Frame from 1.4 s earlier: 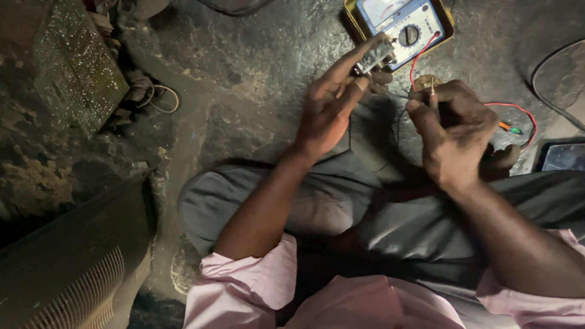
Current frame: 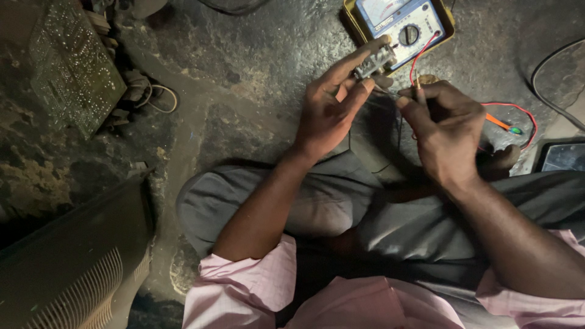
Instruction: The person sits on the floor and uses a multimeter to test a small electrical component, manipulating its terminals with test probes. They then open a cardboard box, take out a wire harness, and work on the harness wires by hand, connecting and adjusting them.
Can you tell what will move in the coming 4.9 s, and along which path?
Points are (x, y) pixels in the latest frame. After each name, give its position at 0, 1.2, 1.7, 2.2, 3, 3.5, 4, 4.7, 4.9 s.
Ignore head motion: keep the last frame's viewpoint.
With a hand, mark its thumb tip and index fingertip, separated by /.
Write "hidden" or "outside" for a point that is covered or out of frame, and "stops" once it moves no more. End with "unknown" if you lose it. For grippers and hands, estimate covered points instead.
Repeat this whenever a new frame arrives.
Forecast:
small dark multi-socket connector block: (376, 60) (384, 81) (384, 82) stops
multimeter test probes: (420, 97) (410, 83) (408, 86) (407, 88) (397, 96) stops
left hand: (370, 88)/(372, 54) (371, 95)/(384, 64) (365, 97)/(382, 66) (368, 97)/(383, 68) (375, 103)/(386, 70) (377, 105)/(386, 71) (377, 105)/(388, 71) (377, 111)/(385, 74) (378, 108)/(383, 65)
right hand: (403, 103)/(409, 106) (406, 92)/(412, 76) (405, 94)/(414, 76) (405, 96)/(414, 77) (400, 102)/(404, 86) stops

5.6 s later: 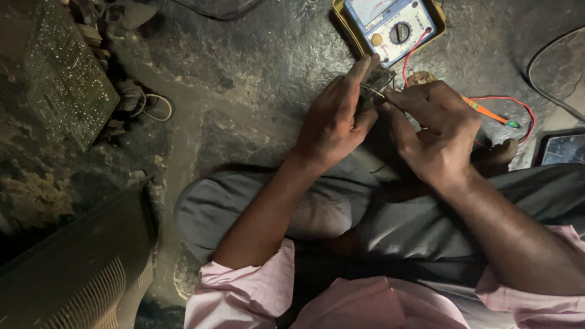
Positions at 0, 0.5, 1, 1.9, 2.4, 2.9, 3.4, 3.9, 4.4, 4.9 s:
small dark multi-socket connector block: (378, 82) (377, 79) (373, 74) (376, 80) (378, 81) (376, 77) (269, 45) (277, 50) (299, 63) (286, 60)
multimeter test probes: (386, 98) (417, 82) (394, 99) (419, 94) (424, 96) (436, 84) (441, 77) (434, 71) (433, 69) (439, 68)
left hand: (368, 107)/(364, 55) (369, 97)/(363, 54) (365, 92)/(370, 66) (365, 83)/(369, 48) (361, 80)/(368, 52) (366, 84)/(368, 52) (282, 58)/(271, 37) (286, 59)/(278, 39) (313, 67)/(303, 53) (279, 67)/(286, 47)
right hand: (391, 108)/(393, 90) (418, 90)/(425, 86) (380, 111)/(389, 87) (402, 95)/(411, 95) (406, 97)/(411, 96) (417, 87)/(422, 88) (423, 82)/(430, 86) (415, 77)/(423, 81) (414, 75)/(421, 80) (418, 71)/(424, 76)

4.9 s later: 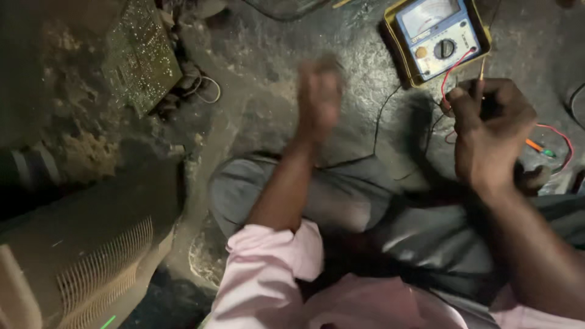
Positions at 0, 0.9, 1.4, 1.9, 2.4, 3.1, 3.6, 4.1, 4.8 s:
small dark multi-socket connector block: (328, 66) (322, 68) (336, 80) (386, 90) (388, 89) (394, 90) (396, 91) (393, 94) (388, 102)
multimeter test probes: (479, 89) (484, 93) (485, 91) (479, 96) (464, 105) (445, 114) (442, 113) (438, 115) (430, 119)
left hand: (321, 71)/(330, 54) (311, 78)/(322, 67) (359, 64)/(351, 51) (368, 84)/(392, 62) (367, 83)/(393, 63) (396, 99)/(400, 68) (402, 107)/(404, 68) (405, 110)/(402, 74) (405, 114)/(394, 84)
right hand: (457, 89)/(462, 95) (463, 97)/(467, 103) (464, 92)/(472, 103) (456, 98)/(460, 102) (444, 104)/(445, 107) (427, 110)/(428, 110) (424, 111)/(428, 112) (419, 113)/(426, 111) (411, 120)/(419, 117)

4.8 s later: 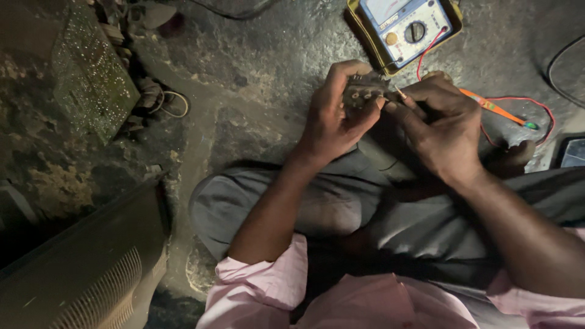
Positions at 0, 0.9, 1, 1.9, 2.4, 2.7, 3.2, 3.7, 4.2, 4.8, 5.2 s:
small dark multi-socket connector block: (364, 92) (359, 104) stops
multimeter test probes: (409, 104) (402, 101) (400, 102) (398, 103) (397, 104) (400, 104) (392, 109) stops
left hand: (384, 103)/(367, 74) (375, 124)/(350, 87) (375, 122)/(347, 86) (376, 126)/(350, 87) (375, 126)/(351, 85) (375, 128)/(353, 88) (378, 131)/(356, 89) (374, 128)/(357, 90) stops
right hand: (390, 108)/(398, 104) (397, 105)/(395, 90) (396, 107)/(395, 91) (398, 109)/(398, 101) (398, 110)/(390, 96) (399, 111)/(394, 99) (394, 117)/(387, 97) (395, 116)/(391, 96) stops

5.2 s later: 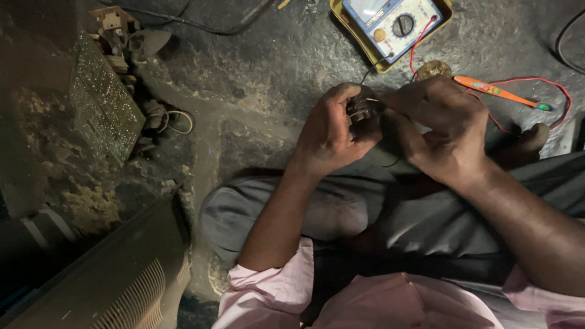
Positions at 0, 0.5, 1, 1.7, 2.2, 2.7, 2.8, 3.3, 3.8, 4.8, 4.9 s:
small dark multi-socket connector block: (359, 106) (360, 107) (361, 107) (361, 107) (360, 94) (354, 81) (366, 84) (392, 90) (395, 92) (390, 91) (390, 88)
multimeter test probes: (388, 105) (386, 107) (385, 107) (387, 107) (402, 90) (393, 101) hidden hidden hidden hidden hidden
left hand: (375, 120)/(355, 90) (373, 121)/(355, 89) (373, 120)/(355, 90) (373, 120)/(356, 91) (378, 112)/(346, 77) (371, 93)/(350, 66) (384, 100)/(362, 72) (384, 108)/(387, 75) (384, 105)/(391, 75) (390, 107)/(388, 71) (391, 105)/(387, 64)
right hand: (393, 113)/(387, 96) (392, 114)/(384, 96) (390, 116)/(383, 98) (392, 114)/(388, 99) (390, 109)/(390, 89) (394, 118)/(396, 90) (404, 103)/(405, 76) (396, 100)/(406, 72) (396, 101)/(404, 78) (398, 95)/(403, 75) (399, 91)/(406, 73)

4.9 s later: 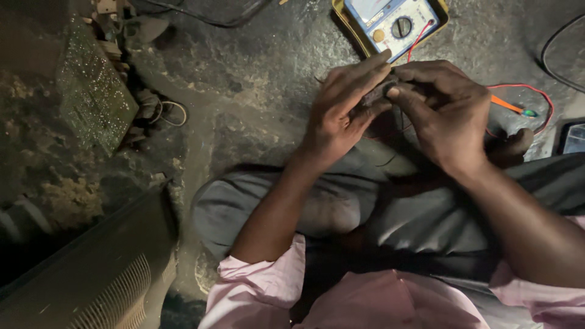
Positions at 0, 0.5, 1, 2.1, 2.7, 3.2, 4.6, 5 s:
small dark multi-socket connector block: (386, 89) (389, 69) (361, 76) (345, 81) (386, 68) (382, 70) (278, 50) (284, 43)
left hand: (385, 106)/(385, 65) (373, 91)/(365, 60) (339, 98)/(334, 80) (310, 104)/(315, 88) (364, 84)/(364, 63) (362, 81)/(360, 65) (286, 29)/(277, 35) (308, 56)/(278, 29)
right hand: (394, 92)/(401, 75) (399, 86)/(413, 68) (377, 103)/(386, 82) (421, 94)/(388, 80) (397, 89)/(407, 75) (394, 89)/(408, 72) (433, 33)/outside outside

